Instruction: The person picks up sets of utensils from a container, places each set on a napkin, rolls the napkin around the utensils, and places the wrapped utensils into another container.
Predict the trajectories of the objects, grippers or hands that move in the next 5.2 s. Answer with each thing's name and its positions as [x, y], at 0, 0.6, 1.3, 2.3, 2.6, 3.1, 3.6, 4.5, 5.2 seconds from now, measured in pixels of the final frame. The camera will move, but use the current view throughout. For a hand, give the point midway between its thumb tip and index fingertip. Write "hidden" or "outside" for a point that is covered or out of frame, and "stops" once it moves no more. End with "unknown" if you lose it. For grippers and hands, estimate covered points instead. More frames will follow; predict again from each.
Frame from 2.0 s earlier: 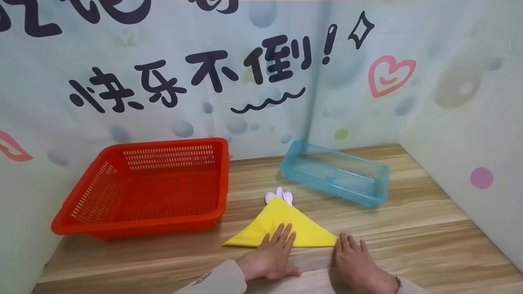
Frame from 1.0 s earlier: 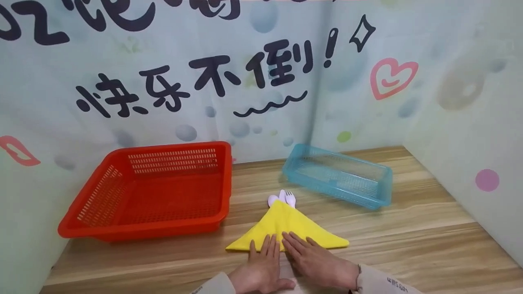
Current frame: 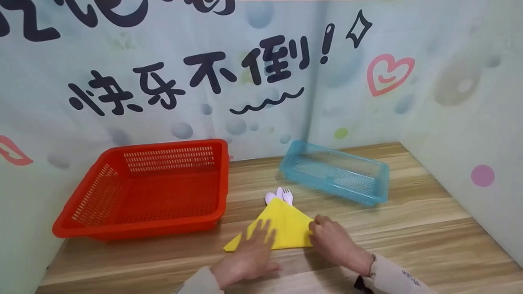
right hand: [311, 228] [312, 225] [310, 226] [297, 216] [290, 213] [282, 213] [289, 238] [296, 245] [301, 241]

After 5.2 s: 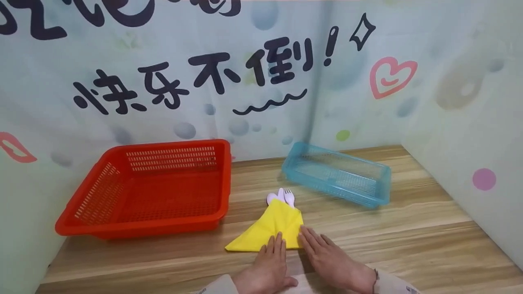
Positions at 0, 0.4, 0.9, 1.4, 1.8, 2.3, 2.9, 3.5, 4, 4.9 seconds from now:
yellow napkin: [277, 225] [277, 226] [276, 225] [276, 224] [277, 223] [276, 222] [279, 219] [285, 215] [285, 213] [288, 220]
left hand: [291, 257] [289, 255] [286, 253] [279, 249] [278, 236] [279, 236] [275, 236] [286, 224] [293, 222] [289, 236]
right hand: [303, 243] [296, 242] [293, 238] [291, 236] [290, 236] [288, 237] [281, 236] [279, 233] [282, 224] [293, 226]

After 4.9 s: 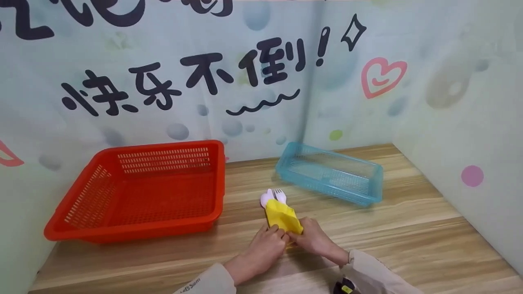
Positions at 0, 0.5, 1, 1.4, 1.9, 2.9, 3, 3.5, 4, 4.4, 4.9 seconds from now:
yellow napkin: [283, 220] [284, 223] [286, 223] [284, 224] [283, 224] [285, 202] [283, 199] [280, 196] [278, 209] stops
set of pale plastic utensils: [274, 198] [274, 198] [273, 197] [271, 197] [268, 195] [276, 163] [272, 161] [259, 162] [255, 173] stops
left hand: [284, 236] [284, 241] [286, 232] [277, 217] [275, 216] [282, 199] [281, 196] [280, 189] [276, 184] stops
right hand: [287, 226] [296, 227] [293, 217] [288, 217] [285, 220] [287, 197] [290, 198] [292, 198] [291, 210] [292, 203] [291, 204]

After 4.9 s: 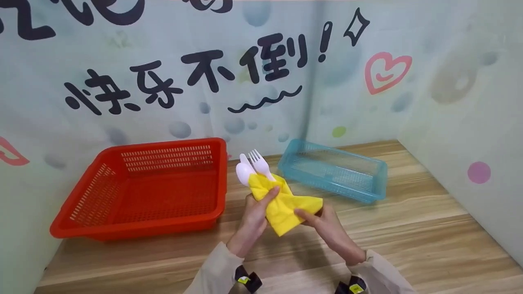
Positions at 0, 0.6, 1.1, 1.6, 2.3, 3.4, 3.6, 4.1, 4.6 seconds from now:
yellow napkin: [279, 204] [282, 204] [282, 196] [278, 192] [276, 185] [278, 188] stops
set of pale plastic utensils: [253, 168] [260, 166] [263, 159] [256, 158] [249, 155] [254, 155] stops
left hand: [275, 178] [280, 181] [285, 192] [283, 188] [282, 180] [284, 184] stops
right hand: [293, 202] [287, 208] [290, 201] [306, 186] [292, 197] [296, 189] [297, 190] [296, 191] [288, 200]

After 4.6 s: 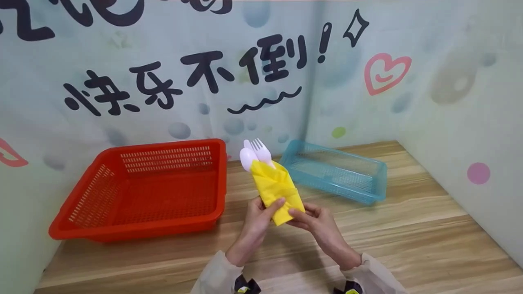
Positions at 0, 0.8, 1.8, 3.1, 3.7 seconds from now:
yellow napkin: [278, 191] [277, 199] [269, 202] [164, 163] [183, 183]
set of pale plastic utensils: [256, 156] [262, 161] [260, 162] [164, 132] [183, 163]
left hand: [281, 188] [281, 195] [272, 200] [167, 159] [177, 175]
right hand: [288, 201] [289, 203] [276, 216] [212, 172] [211, 181]

